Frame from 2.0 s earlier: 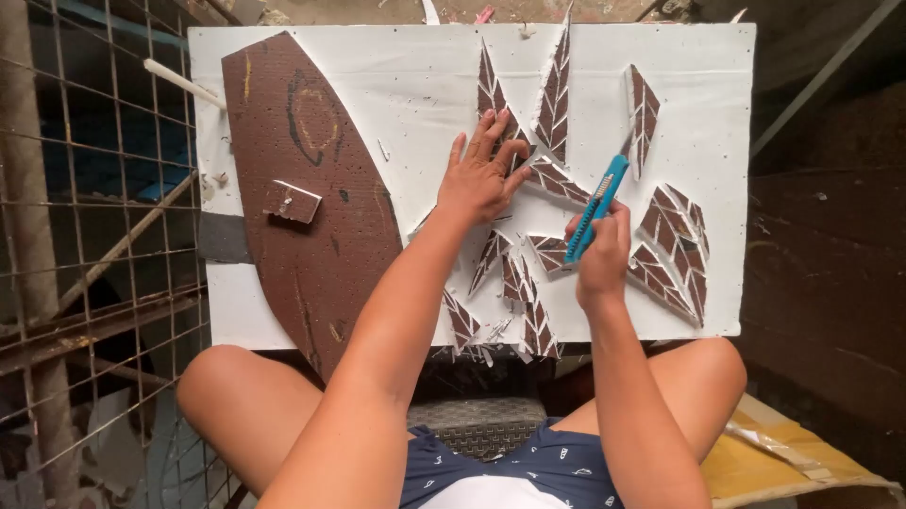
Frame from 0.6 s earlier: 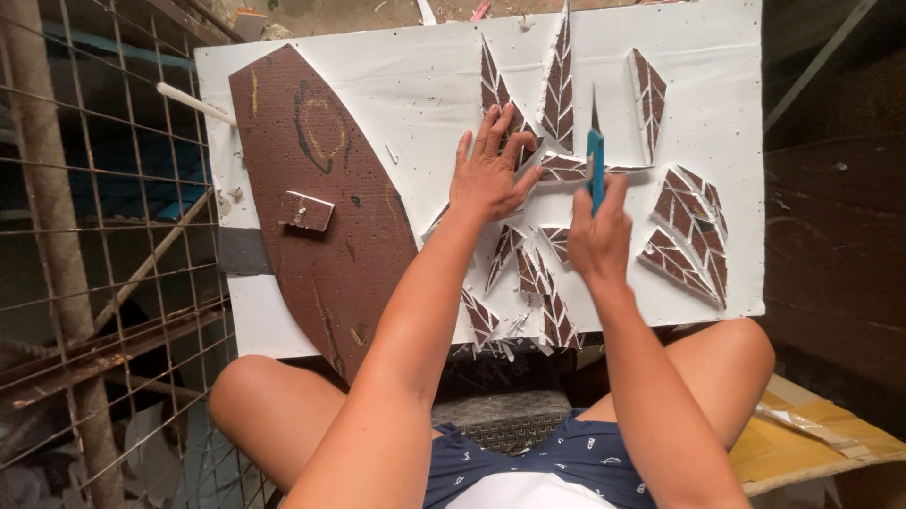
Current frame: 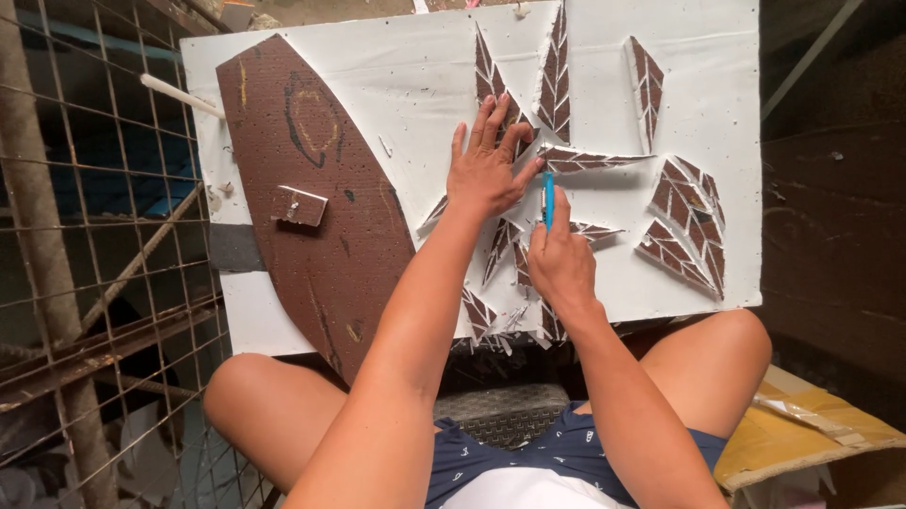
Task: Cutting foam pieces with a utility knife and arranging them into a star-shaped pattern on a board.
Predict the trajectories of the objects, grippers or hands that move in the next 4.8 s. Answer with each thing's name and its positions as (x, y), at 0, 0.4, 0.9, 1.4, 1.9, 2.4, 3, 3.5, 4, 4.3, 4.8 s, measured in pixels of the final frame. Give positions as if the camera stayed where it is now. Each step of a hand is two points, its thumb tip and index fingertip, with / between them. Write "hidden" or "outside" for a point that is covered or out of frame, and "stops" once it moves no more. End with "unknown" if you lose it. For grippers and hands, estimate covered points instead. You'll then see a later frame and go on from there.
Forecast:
blue utility knife: (549, 201) (547, 199) (546, 196) (543, 192) (543, 193) (540, 214) (575, 146) (560, 143) (598, 159) (612, 237) (602, 175)
left hand: (542, 158)/(527, 143) (541, 158)/(530, 138) (540, 159)/(530, 133) (540, 157)/(529, 128) (541, 156)/(529, 123) (542, 156)/(530, 125) (538, 160)/(529, 135) (516, 163)/(526, 145) (515, 164)/(525, 144) (518, 164)/(527, 143) (526, 152)/(527, 147)
right hand: (539, 227)/(554, 187) (541, 228)/(560, 186) (540, 227)/(560, 186) (539, 220)/(556, 181) (539, 221)/(557, 180) (535, 242)/(553, 207) (544, 180)/(561, 168) (529, 174)/(554, 163) (546, 180)/(577, 171) (571, 275)/(588, 263) (580, 205)/(597, 178)

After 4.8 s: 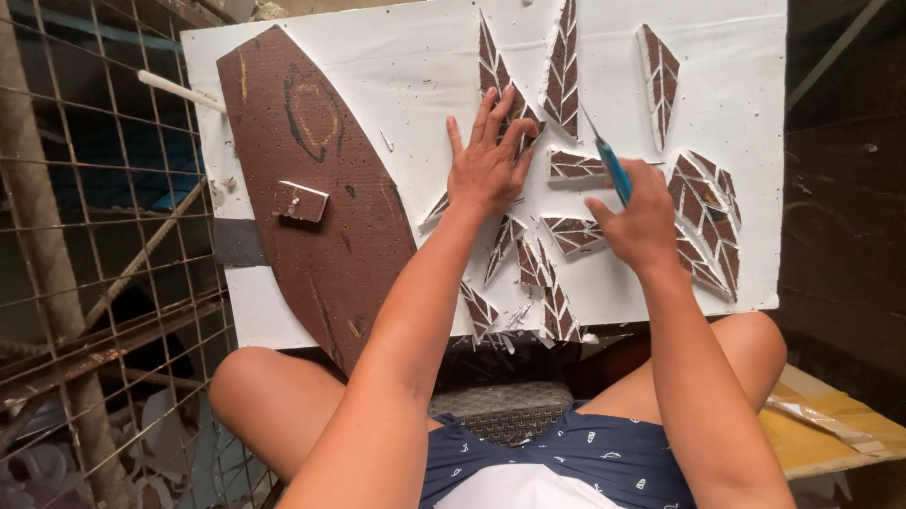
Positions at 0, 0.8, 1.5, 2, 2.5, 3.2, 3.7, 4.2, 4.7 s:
blue utility knife: (613, 170) (591, 135) (613, 141) (643, 294) (627, 291) (622, 270) stops
narrow curved brown foam spike: (580, 167) (562, 149) (573, 153) stops
right hand: (589, 201)/(608, 173) (567, 167)/(588, 150) (570, 168)/(604, 153) (650, 311)/(656, 293) (635, 311)/(641, 280) (562, 102)/(575, 93) (566, 113)/(577, 102) stops

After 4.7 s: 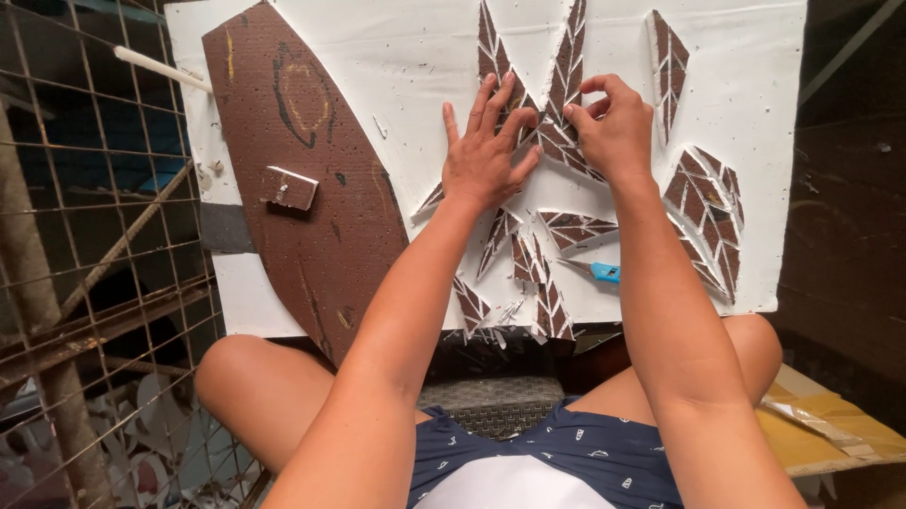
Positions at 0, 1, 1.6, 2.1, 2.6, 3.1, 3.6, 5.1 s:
long brown leaf-patterned foam spike: (568, 65) (575, 89) (575, 89) (575, 89) (577, 59) (605, 57) (640, 73) (648, 61)
brown leaf-patterned foam spike: (551, 304) (551, 304) (546, 296) (544, 293) (544, 293) (544, 293) (544, 293) (580, 65)
right hand: (567, 106)/(577, 96) (582, 193)/(590, 181) (527, 316)/(560, 306) (615, 243)/(631, 245) (558, 97)/(582, 90) (580, 94)/(604, 84) (590, 128)/(614, 122) (550, 107)/(569, 53)

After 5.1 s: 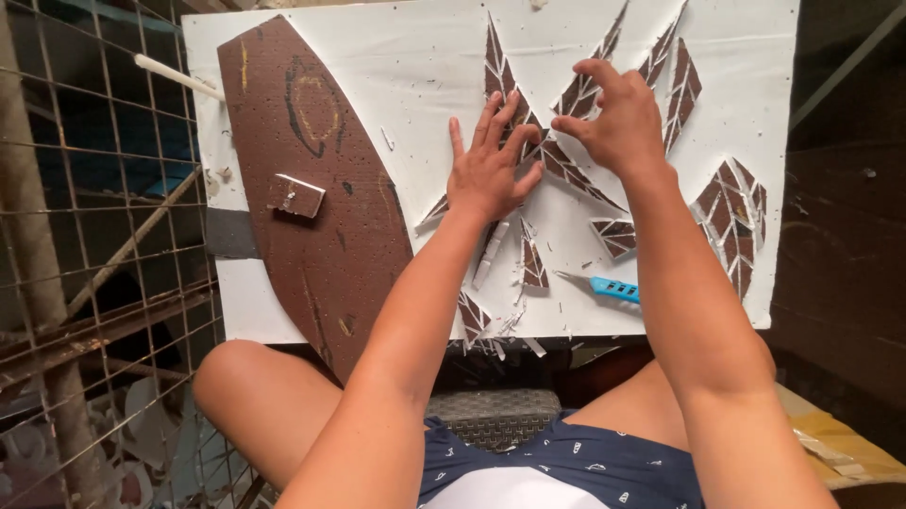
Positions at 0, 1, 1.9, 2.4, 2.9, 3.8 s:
narrow curved brown foam spike: (571, 171) (571, 171) (565, 171) (562, 159) stops
left hand: (541, 165)/(535, 146) (544, 167)/(537, 149) (544, 167)/(537, 148) (545, 166)/(537, 149) (541, 168)/(538, 150) (423, 227)/(410, 205)
right hand: (555, 123)/(575, 73) (573, 129)/(569, 101) (551, 186)/(562, 150) (552, 168)/(564, 131) stops

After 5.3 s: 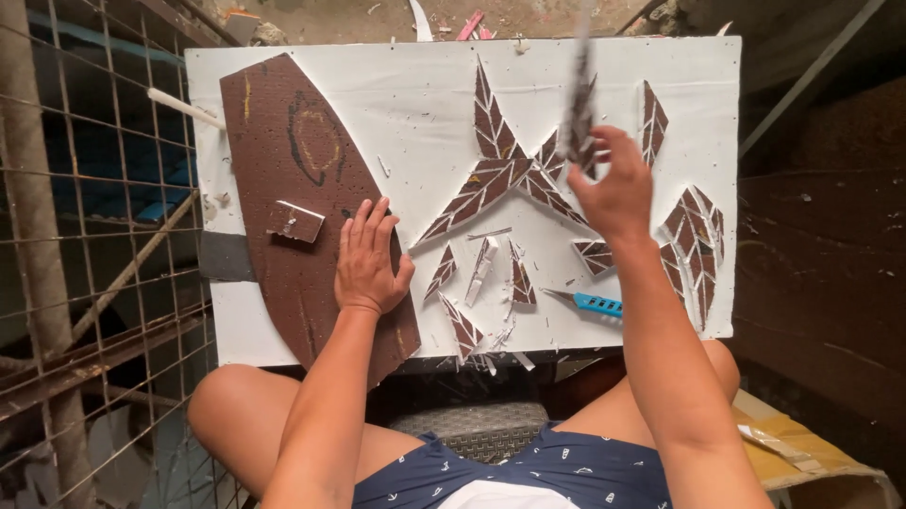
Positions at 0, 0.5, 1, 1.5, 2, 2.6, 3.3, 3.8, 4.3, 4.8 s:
long brown leaf-patterned foam spike: (580, 107) (464, 149) (464, 155) (472, 159) (468, 156) (475, 146) (536, 118) (469, 158) stops
left hand: (408, 257)/(397, 220) (408, 258)/(398, 222) (408, 258)/(398, 222) (408, 257)/(398, 222) (407, 257)/(397, 222) (418, 258)/(403, 224) (418, 252)/(419, 235) (417, 252)/(418, 230) (416, 255)/(404, 220) (409, 256)/(390, 201)
right hand: (572, 167)/(590, 134) (504, 193)/(503, 156) (506, 193)/(499, 155) (553, 191)/(555, 139) (511, 193)/(508, 160) (515, 183)/(511, 155) (565, 166)/(570, 134) (522, 182)/(515, 155) (546, 185)/(551, 145) (708, 192)/(711, 183)

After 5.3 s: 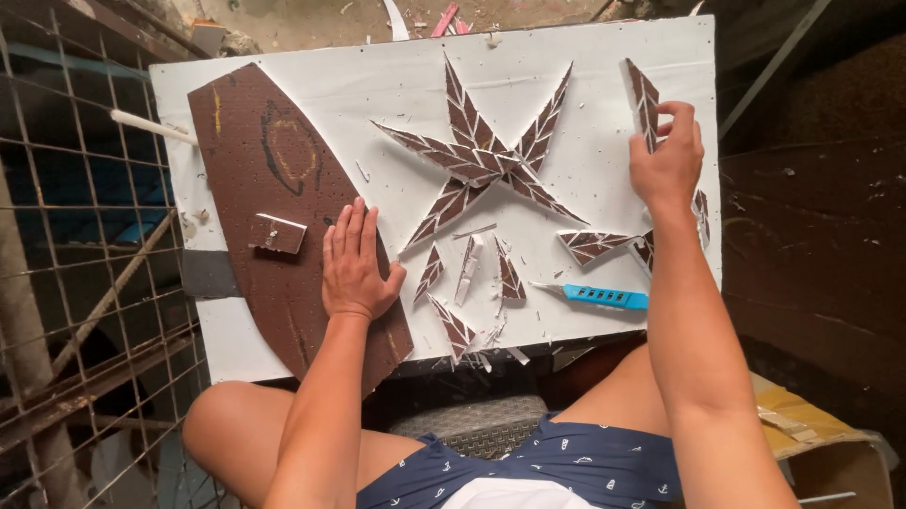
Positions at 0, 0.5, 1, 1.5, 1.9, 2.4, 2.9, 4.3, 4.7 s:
obtuse triangular brown foam piece: (644, 102) (548, 99) (531, 87) (503, 108) (498, 122) (499, 126) (496, 115) stops
right hand: (642, 144)/(658, 113) (593, 94)/(563, 87) (566, 69)/(522, 34) (527, 72)/(486, 85) (514, 88)/(474, 110) (523, 93)/(478, 115) (495, 175)/(510, 146) (470, 184)/(497, 155) (467, 186)/(500, 139)

